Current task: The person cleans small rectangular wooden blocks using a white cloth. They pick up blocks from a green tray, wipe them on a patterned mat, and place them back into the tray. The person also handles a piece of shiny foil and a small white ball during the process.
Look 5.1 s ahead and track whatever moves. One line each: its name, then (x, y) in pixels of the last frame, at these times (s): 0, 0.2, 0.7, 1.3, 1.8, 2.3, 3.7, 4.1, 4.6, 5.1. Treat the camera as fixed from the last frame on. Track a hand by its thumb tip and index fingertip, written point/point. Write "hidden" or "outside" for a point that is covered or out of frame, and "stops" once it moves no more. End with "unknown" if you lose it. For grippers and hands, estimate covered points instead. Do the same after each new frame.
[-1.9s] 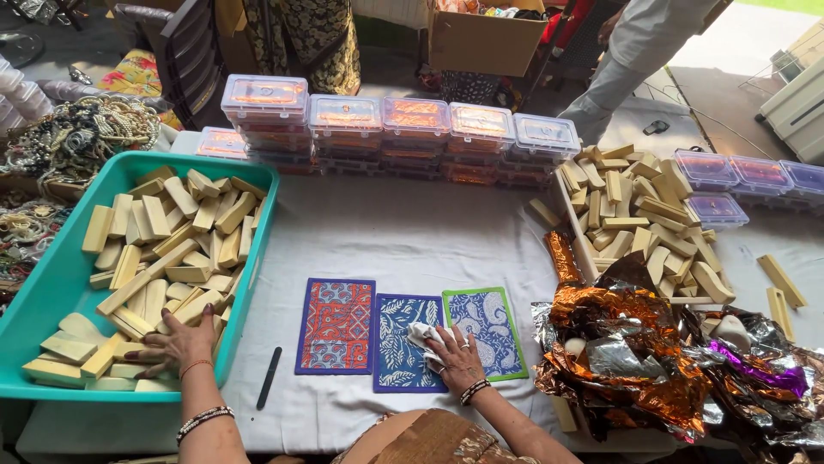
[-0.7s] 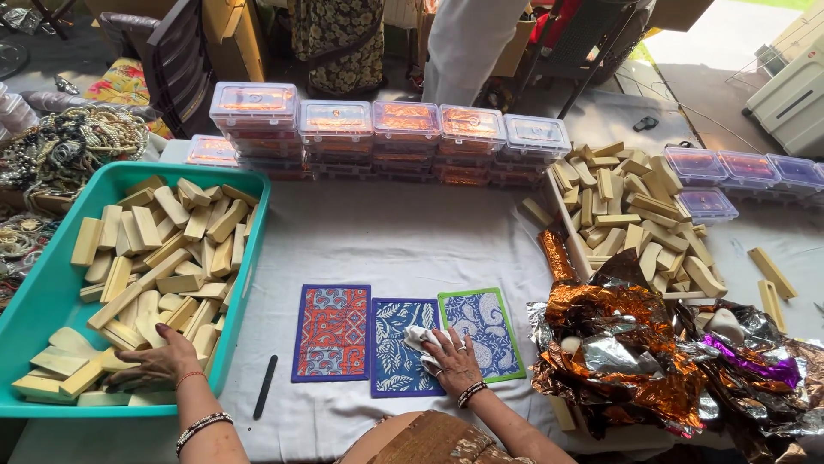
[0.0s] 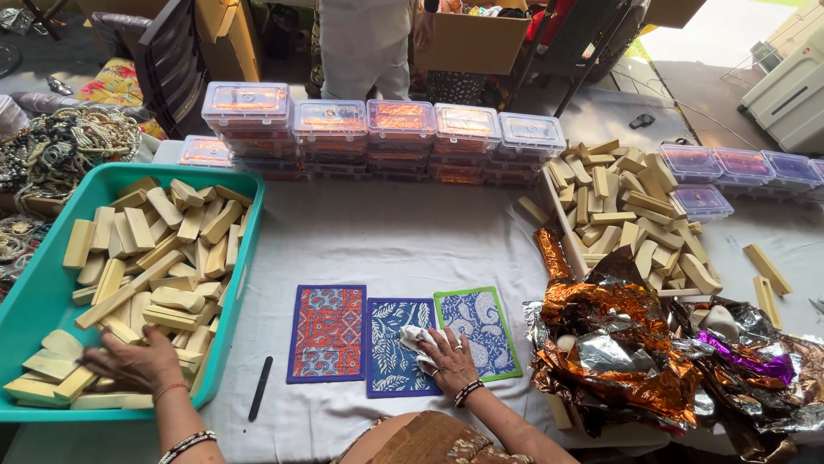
white cloth: (415, 342) (414, 341) (412, 343) (413, 341) (412, 341) (413, 340) (412, 342) (413, 341) (413, 343) (388, 312)
small rectangular wooden block: hidden hidden hidden hidden hidden (182, 354) (178, 332) (148, 325) (270, 296) (419, 315)
left hand: (152, 327)/(111, 332) (152, 342)/(90, 361) (182, 341)/(149, 353) (182, 394)/(151, 376) (172, 382)/(154, 359) (206, 361)/(164, 336) (198, 340)/(166, 339) (174, 327)/(139, 337) (256, 289)/(272, 279) (400, 314)/(416, 314)
right hand: (422, 365)/(419, 341) (423, 365)/(420, 341) (421, 365)/(418, 342) (420, 365)/(418, 341) (419, 365)/(417, 343) (421, 366)/(418, 343) (420, 366)/(418, 343) (420, 366)/(418, 342) (421, 364)/(419, 343) (402, 333)/(399, 316)

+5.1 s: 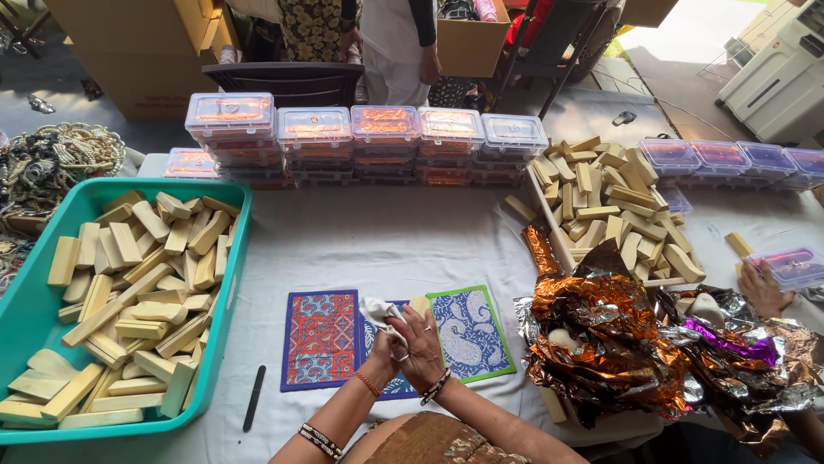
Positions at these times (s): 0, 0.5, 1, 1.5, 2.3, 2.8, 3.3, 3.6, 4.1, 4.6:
white cloth: (382, 314) (416, 293) (397, 324) (404, 320) (388, 323) (411, 307) (422, 304) (400, 329) (394, 333) (429, 337)
small rectangular wooden block: (415, 317) (419, 345) (416, 344) (412, 342) (403, 342) (411, 344) (420, 355) (420, 357) (421, 361) (422, 366)
left hand: (395, 317)/(411, 316) (424, 326)/(431, 331) (416, 331)/(423, 337) (411, 319)/(426, 321) (405, 322)/(420, 324) (405, 324)/(420, 333) (414, 338)/(430, 349) (415, 337)/(426, 342) (408, 331)/(419, 334) (424, 390)/(411, 369)
right hand: (398, 335)/(394, 317) (430, 291)/(430, 287) (402, 329)/(399, 320) (417, 325)/(415, 311) (399, 333)/(394, 320) (421, 321)/(420, 306) (437, 315)/(434, 312) (410, 334)/(405, 321) (407, 340)/(406, 325) (433, 327)/(435, 330)

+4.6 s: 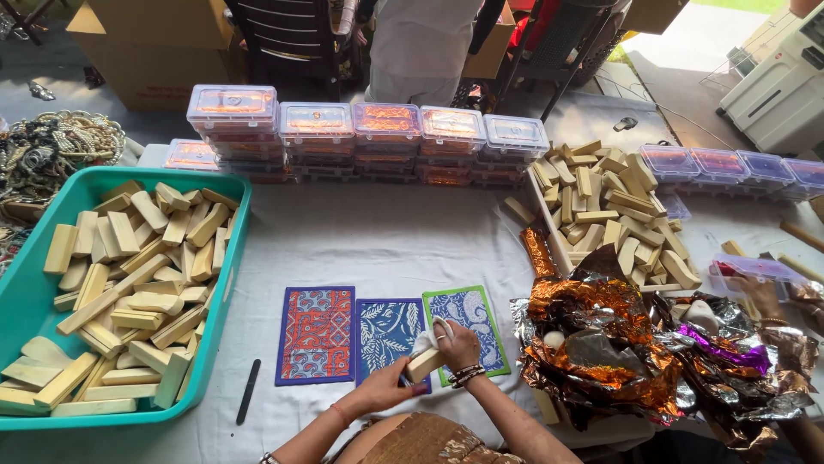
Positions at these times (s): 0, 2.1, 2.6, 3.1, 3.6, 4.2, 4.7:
white cloth: (431, 335) (452, 349) (449, 350) (451, 345) (450, 345) (428, 305) (393, 315)
small rectangular wooden block: (424, 363) (448, 380) (449, 373) (448, 378) (447, 377) (423, 326) hidden
left hand: (425, 388)/(413, 366) (364, 447)/(357, 443) (460, 422)/(480, 391) (379, 399)/(387, 396) (426, 403)/(436, 402) (437, 351)/(414, 310) (417, 314)/(428, 312)
right hand: (436, 325)/(438, 328) (451, 344)/(459, 349) (451, 341)/(457, 345) (451, 340)/(457, 344) (451, 339)/(457, 345) (425, 298)/(428, 300) (404, 322)/(398, 309)

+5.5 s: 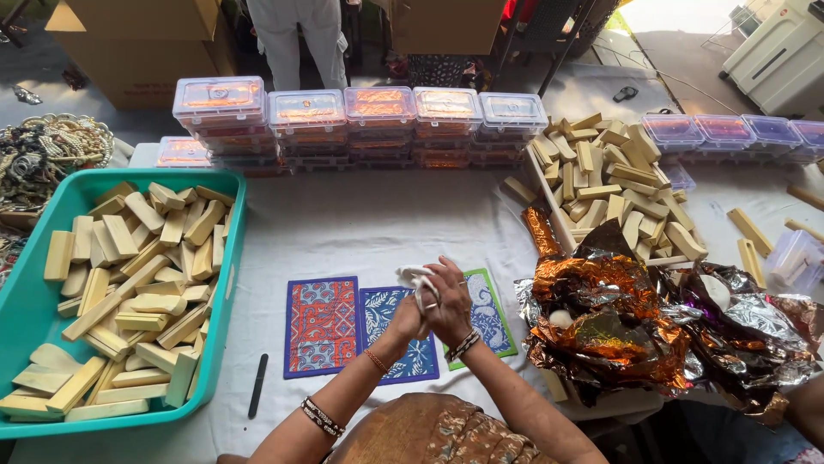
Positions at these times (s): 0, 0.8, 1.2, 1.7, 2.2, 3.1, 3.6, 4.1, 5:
white cloth: (416, 281) (428, 294) (394, 304) (451, 266) (433, 298) (470, 290) (465, 306) (426, 317) (415, 297)
small rectangular wooden block: hidden (430, 326) (426, 293) (419, 304) (430, 334) (457, 330) (468, 343) (443, 306) (417, 338)
left hand: (425, 296)/(435, 299) (427, 302)/(439, 316) (411, 296)/(426, 295) (419, 286)/(431, 292) (431, 310)/(444, 324) (449, 313)/(465, 329) (462, 323)/(474, 330) (431, 315)/(441, 316) (413, 319)/(428, 331)
right hand: (425, 285)/(422, 274) (442, 276)/(440, 282) (413, 311)/(410, 292) (463, 263)/(458, 268) (443, 290)/(442, 287) (489, 281)/(480, 292) (479, 294)/(470, 299) (441, 319)/(435, 306) (424, 295)/(425, 290)

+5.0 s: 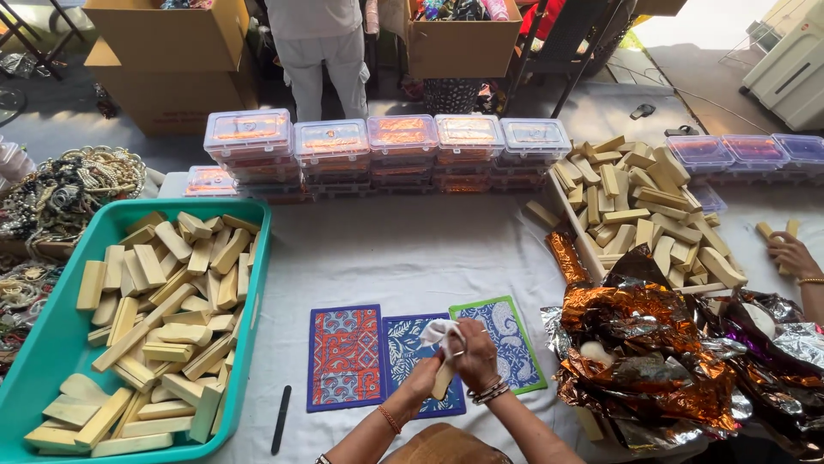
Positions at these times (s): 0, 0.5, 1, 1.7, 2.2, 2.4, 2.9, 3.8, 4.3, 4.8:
white cloth: (442, 334) (412, 355) (453, 316) (443, 317) (446, 342) (463, 329) (424, 340) (428, 338) (442, 316) (463, 322)
small rectangular wooden block: (443, 374) (450, 346) (439, 357) (436, 342) (432, 344) (450, 353) (445, 351) (438, 359) (440, 354) (445, 354)
left hand: (439, 354)/(455, 366) (430, 354)/(443, 355) (438, 346)/(448, 347) (424, 332)/(440, 337) (434, 344)/(427, 322) (448, 361)/(440, 338) (428, 359)/(422, 350) (434, 372)/(425, 352) stops
right hand: (451, 332)/(452, 326) (424, 362)/(421, 347) (467, 327)/(464, 328) (459, 323)/(447, 327) (440, 348)/(442, 350) (457, 326)/(468, 339) (430, 365)/(428, 340) (440, 358)/(438, 337) (452, 339)/(453, 324) (478, 347)/(471, 328)

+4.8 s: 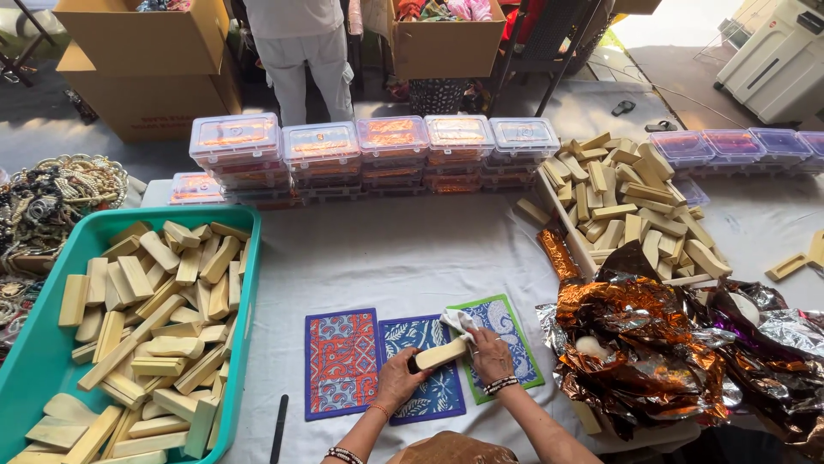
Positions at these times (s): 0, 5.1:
white cloth: (457, 321) (442, 361)

